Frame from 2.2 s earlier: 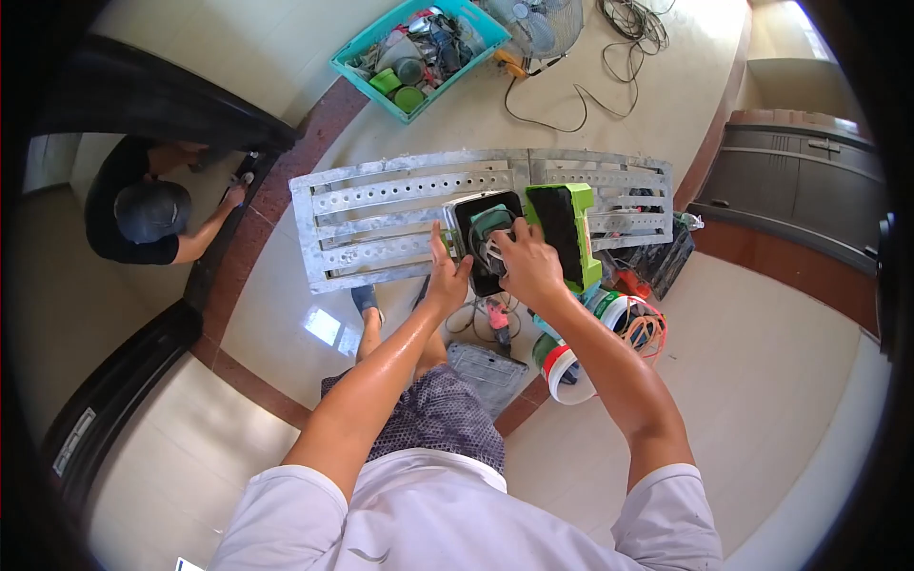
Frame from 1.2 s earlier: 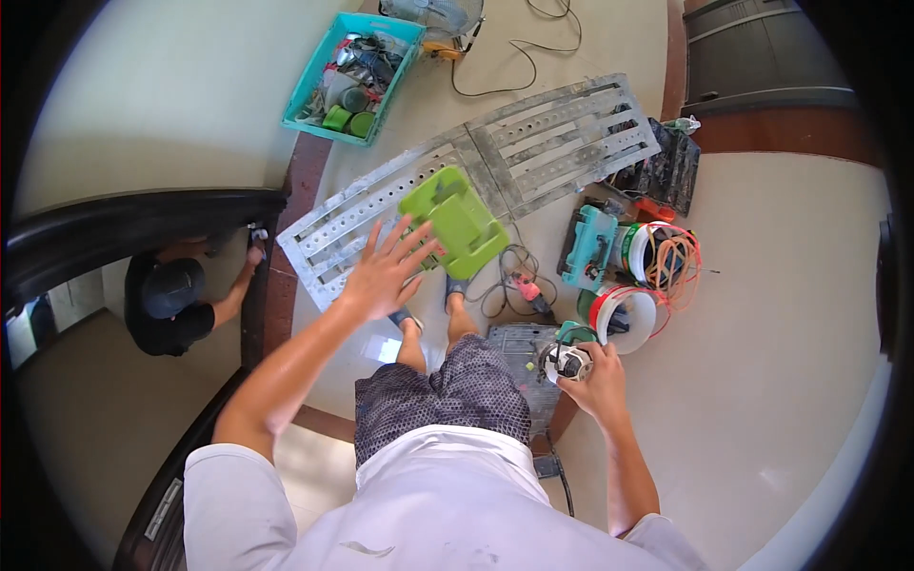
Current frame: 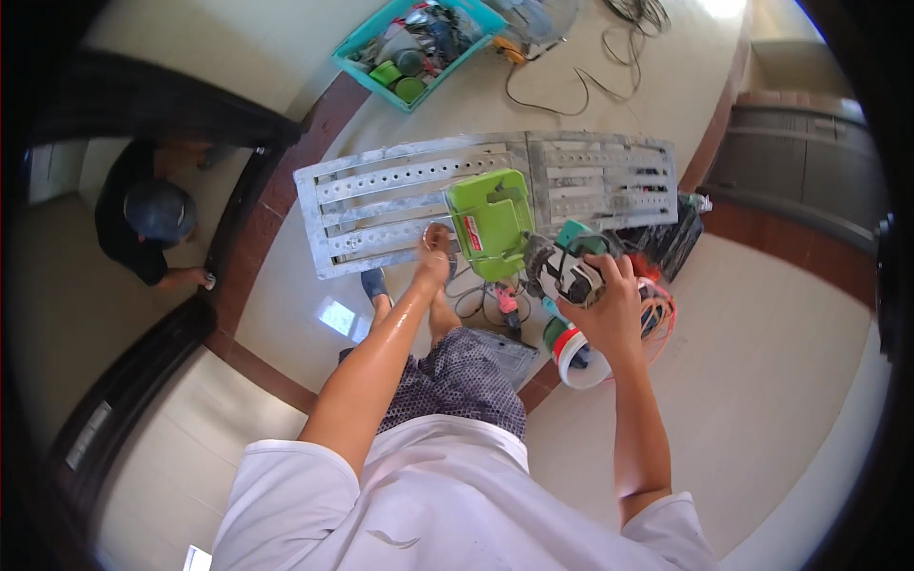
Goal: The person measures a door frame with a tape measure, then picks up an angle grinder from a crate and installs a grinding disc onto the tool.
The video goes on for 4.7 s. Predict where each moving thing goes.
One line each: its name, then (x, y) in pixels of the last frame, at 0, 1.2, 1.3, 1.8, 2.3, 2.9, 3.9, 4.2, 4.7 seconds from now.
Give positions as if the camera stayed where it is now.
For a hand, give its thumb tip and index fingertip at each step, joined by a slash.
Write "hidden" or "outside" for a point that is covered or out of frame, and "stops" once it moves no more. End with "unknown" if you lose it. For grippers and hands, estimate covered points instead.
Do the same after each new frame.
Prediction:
green plastic carrying case: (491, 223) (596, 372) (607, 374) (588, 366) stops
white and teal laser level: (566, 268) (466, 463) (471, 464) (521, 434) (498, 344) (451, 265) (367, 220) (351, 236) (386, 241)
left hand: (439, 224)/(444, 234) (627, 394)/(621, 393) (626, 397)/(622, 392) (482, 352)/(474, 343) (352, 260)/(345, 255) (339, 235)/(333, 234) (370, 252)/(364, 239) (304, 236)/(322, 229) (313, 259)/(339, 267)
right hand: (570, 299)/(592, 262) (456, 465)/(470, 469) (460, 466)/(476, 469) (513, 444)/(530, 442) (521, 353)/(519, 350) (475, 256)/(468, 266) (340, 206)/(379, 210) (350, 206)/(376, 225) (390, 202)/(395, 233)

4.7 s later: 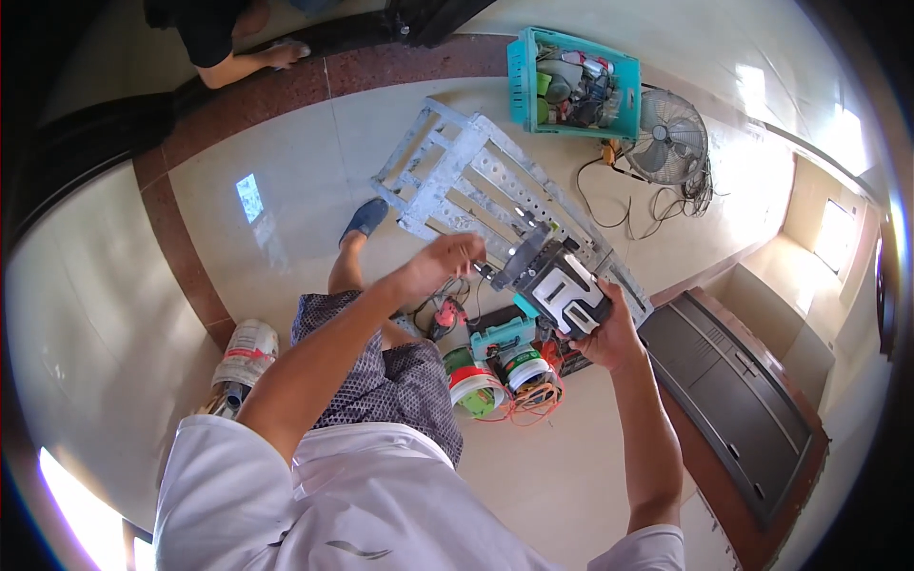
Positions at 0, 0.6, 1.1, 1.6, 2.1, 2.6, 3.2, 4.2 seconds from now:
white and teal laser level: (557, 285) (561, 316) (519, 263) (493, 218) (494, 214) (492, 208) (499, 206) (491, 193)
left hand: (476, 235)/(480, 257) (486, 259)/(478, 282) (426, 238)/(434, 244) (457, 239)/(461, 178) (452, 239)/(449, 221) (442, 183)/(454, 158) (446, 199)/(453, 186) (451, 172)/(455, 161)
right hand: (602, 276)/(565, 284) (610, 316)/(568, 314) (538, 267)/(549, 264) (493, 229)/(532, 216) (491, 241)/(532, 212) (492, 217)/(528, 210) (499, 210)/(535, 209) (488, 214)/(527, 186)

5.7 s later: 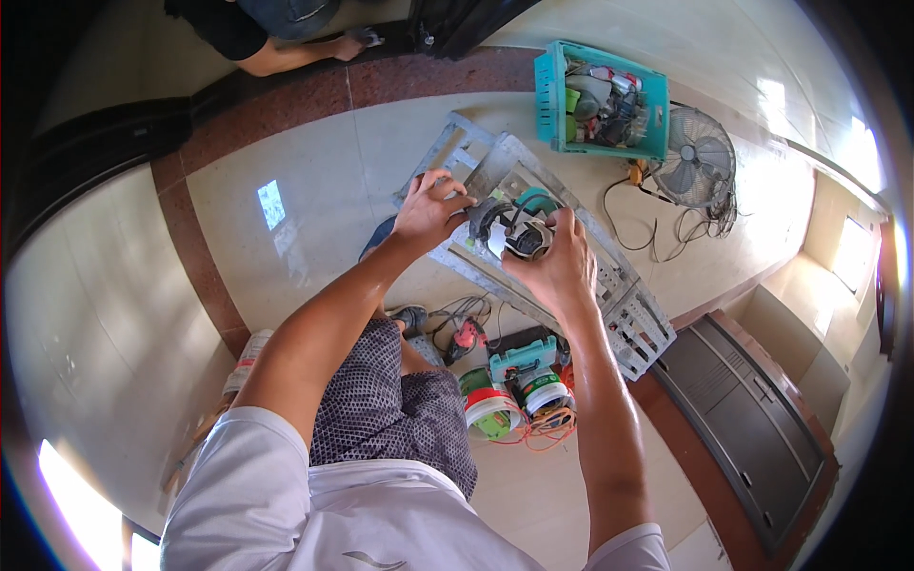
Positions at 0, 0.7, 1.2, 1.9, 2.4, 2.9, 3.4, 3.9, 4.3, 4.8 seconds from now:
white and teal laser level: (514, 228) (517, 231) (511, 218) (522, 226) (517, 223) (509, 235) (510, 234) (509, 238) (513, 248) (513, 239)
left hand: (461, 218)/(474, 202) (466, 243)/(460, 224) (464, 240)/(467, 222) (451, 235)/(458, 196) (463, 223)/(466, 201) (463, 220)/(464, 199) (451, 220)/(464, 193) (447, 222)/(473, 188) (441, 226)/(467, 192) (348, 251)/(338, 219)
right hand: (512, 256)/(556, 220) (517, 257)/(557, 221) (512, 246)/(545, 210) (535, 285)/(575, 223) (502, 257)/(547, 229) (526, 223)/(536, 269) (496, 250)/(537, 209) (520, 206)/(514, 194) (537, 197)/(534, 199) (470, 407)/(464, 404)

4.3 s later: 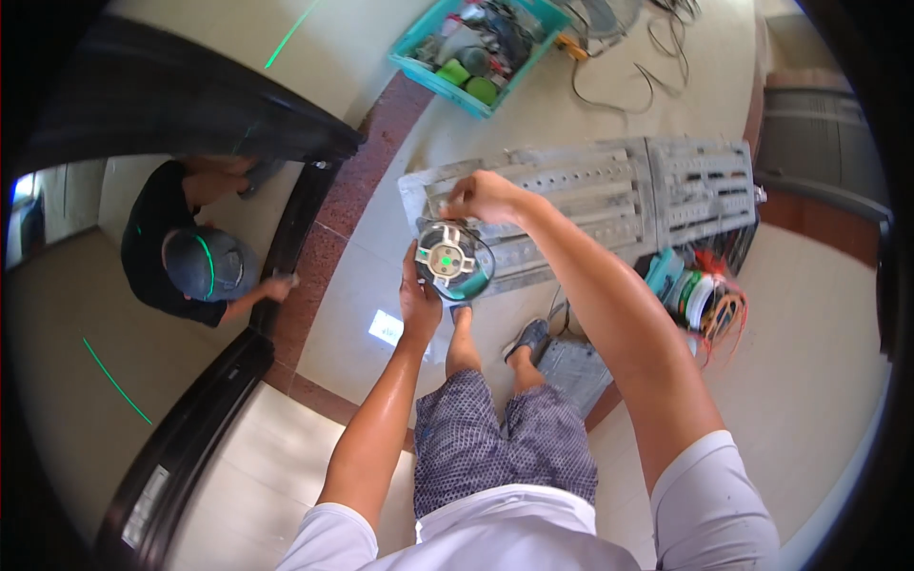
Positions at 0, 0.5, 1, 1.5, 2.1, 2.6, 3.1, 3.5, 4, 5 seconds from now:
tape measure: hidden (645, 288) (645, 288) (645, 288) (645, 295) (599, 404) (586, 475) (461, 509) hidden hidden
left hand: (421, 280)/(406, 244) (391, 350)/(370, 335) (417, 373)/(409, 354) (664, 378)/(651, 387) (641, 303)/(654, 303) (610, 399)/(598, 397) (594, 470)/(577, 468) (378, 555)/(373, 548) unknown
right hand: (434, 200)/(448, 195) (600, 376)/(596, 375) (553, 435)/(552, 431) (612, 400)/(611, 391) (599, 403)/(594, 392) (593, 412)/(615, 398) (576, 486)/(580, 473) (467, 496)/(463, 484) (338, 438)/(332, 429) unknown

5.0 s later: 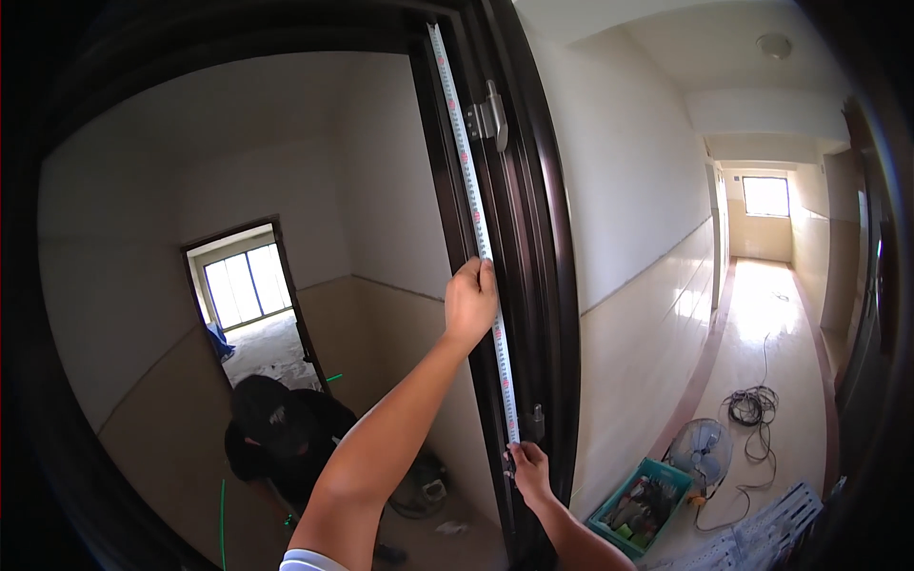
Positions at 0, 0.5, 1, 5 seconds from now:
tape measure: (493, 314) (496, 376) (495, 437) (510, 509)
left hand: (486, 259)/(481, 283) (468, 219)/(473, 228) (485, 349)/(480, 345) unknown
right hand: (514, 445)/(508, 450) (513, 487)/(511, 489) (516, 514)/(515, 515) (519, 541)/(521, 539)

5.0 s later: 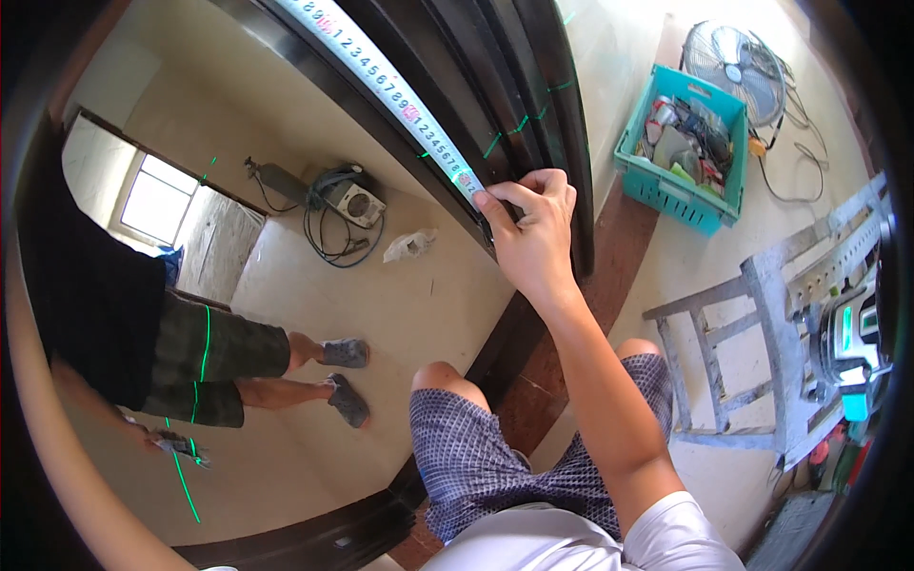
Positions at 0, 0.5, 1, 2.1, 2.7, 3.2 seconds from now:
tape measure: (421, 126) (466, 205) (257, 426) (117, 547) (175, 557) (192, 566)
right hand: (483, 200)/(488, 194) (480, 274)/(483, 271) (420, 427)/(426, 429) (306, 537)/(309, 539) (279, 540)/(286, 541) (276, 548)/(284, 546)

